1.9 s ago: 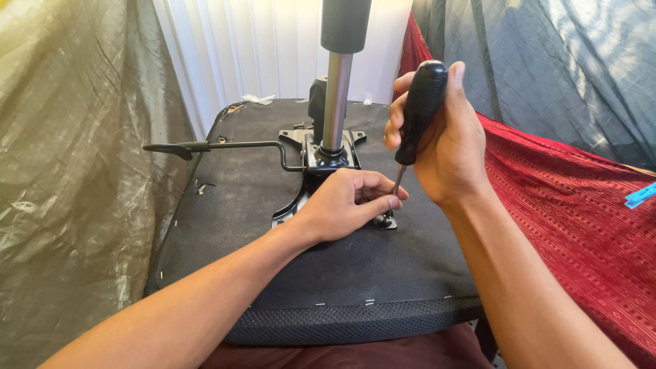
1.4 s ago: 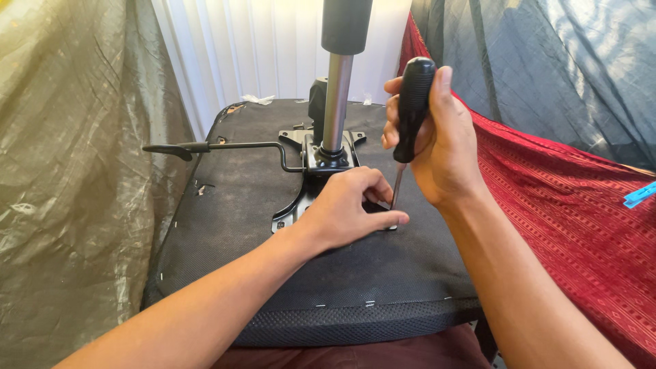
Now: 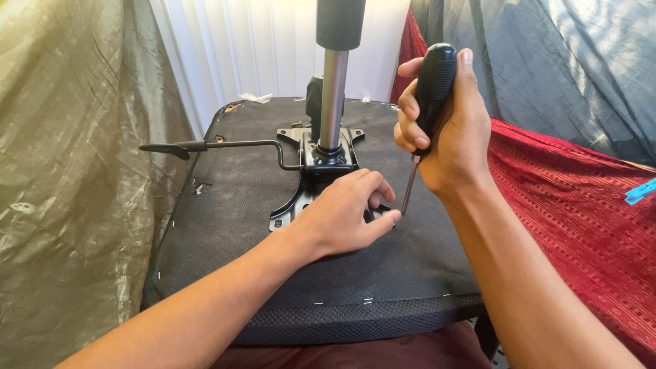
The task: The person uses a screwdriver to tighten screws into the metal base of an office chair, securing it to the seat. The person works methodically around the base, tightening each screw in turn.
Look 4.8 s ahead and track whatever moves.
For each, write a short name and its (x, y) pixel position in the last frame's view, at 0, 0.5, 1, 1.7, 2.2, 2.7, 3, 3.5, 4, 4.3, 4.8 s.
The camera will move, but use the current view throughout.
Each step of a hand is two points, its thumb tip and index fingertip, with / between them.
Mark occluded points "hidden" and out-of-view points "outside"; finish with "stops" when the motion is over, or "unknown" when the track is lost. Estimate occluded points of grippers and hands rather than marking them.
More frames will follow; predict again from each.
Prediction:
black-handled screwdriver: (427, 115) (412, 114) (415, 117) (414, 119) (400, 118) (409, 116) (391, 116) (401, 117) (404, 118) (404, 117) (410, 130)
left hand: (393, 217)/(386, 200) (391, 198)/(402, 190) (391, 198)/(402, 192) (390, 198)/(399, 192) (397, 191)/(388, 190) (393, 189)/(395, 183) (397, 189)/(388, 184) (398, 191)/(395, 187) (400, 193)/(396, 189) (396, 219)/(375, 208) (392, 188)/(384, 178)
right hand: (476, 49)/(407, 73) (459, 57)/(413, 81) (463, 58)/(419, 81) (461, 57)/(417, 83) (433, 66)/(395, 79) (454, 63)/(409, 82) (412, 81)/(392, 86) (423, 72)/(397, 84) (455, 60)/(389, 84) (430, 74)/(378, 81) (405, 95)/(386, 110)

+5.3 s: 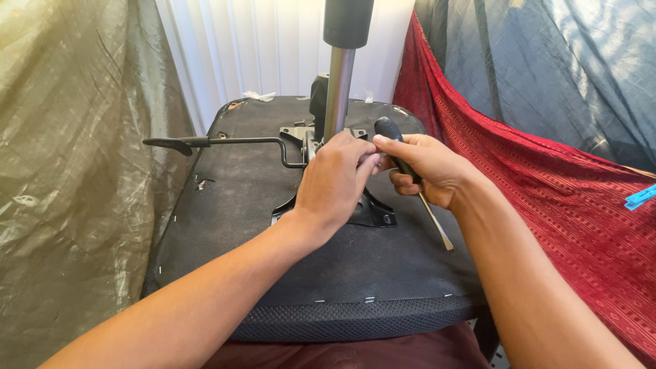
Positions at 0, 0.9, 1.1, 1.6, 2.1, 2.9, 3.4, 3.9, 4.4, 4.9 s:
black-handled screwdriver: (407, 166) (388, 134) (388, 137) (383, 138) (383, 140) (388, 146) (385, 147) stops
left hand: (376, 159)/(374, 155) (337, 134)/(327, 143) (320, 129)/(311, 137) (288, 148)/(282, 135) (288, 146)/(284, 134) (303, 152)/(299, 134) (322, 175)/(303, 141) (323, 175)/(303, 142) (297, 157)/(302, 145) (299, 160)/(303, 146)
right hand: (381, 140)/(383, 155) (382, 145)/(397, 138) (384, 144)/(398, 134) (380, 146)/(386, 128) (376, 154)/(389, 129) (385, 163)/(400, 149) stops

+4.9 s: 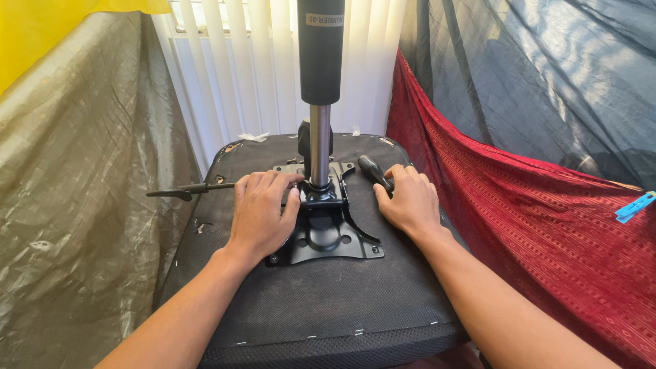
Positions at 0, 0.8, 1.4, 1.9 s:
left hand: (296, 193)/(299, 179) (279, 167)/(263, 146) (281, 162)/(257, 150) (283, 167)/(261, 156)
right hand: (376, 189)/(390, 175) (366, 175)/(368, 154) (366, 174)/(374, 153) (373, 170)/(381, 146)

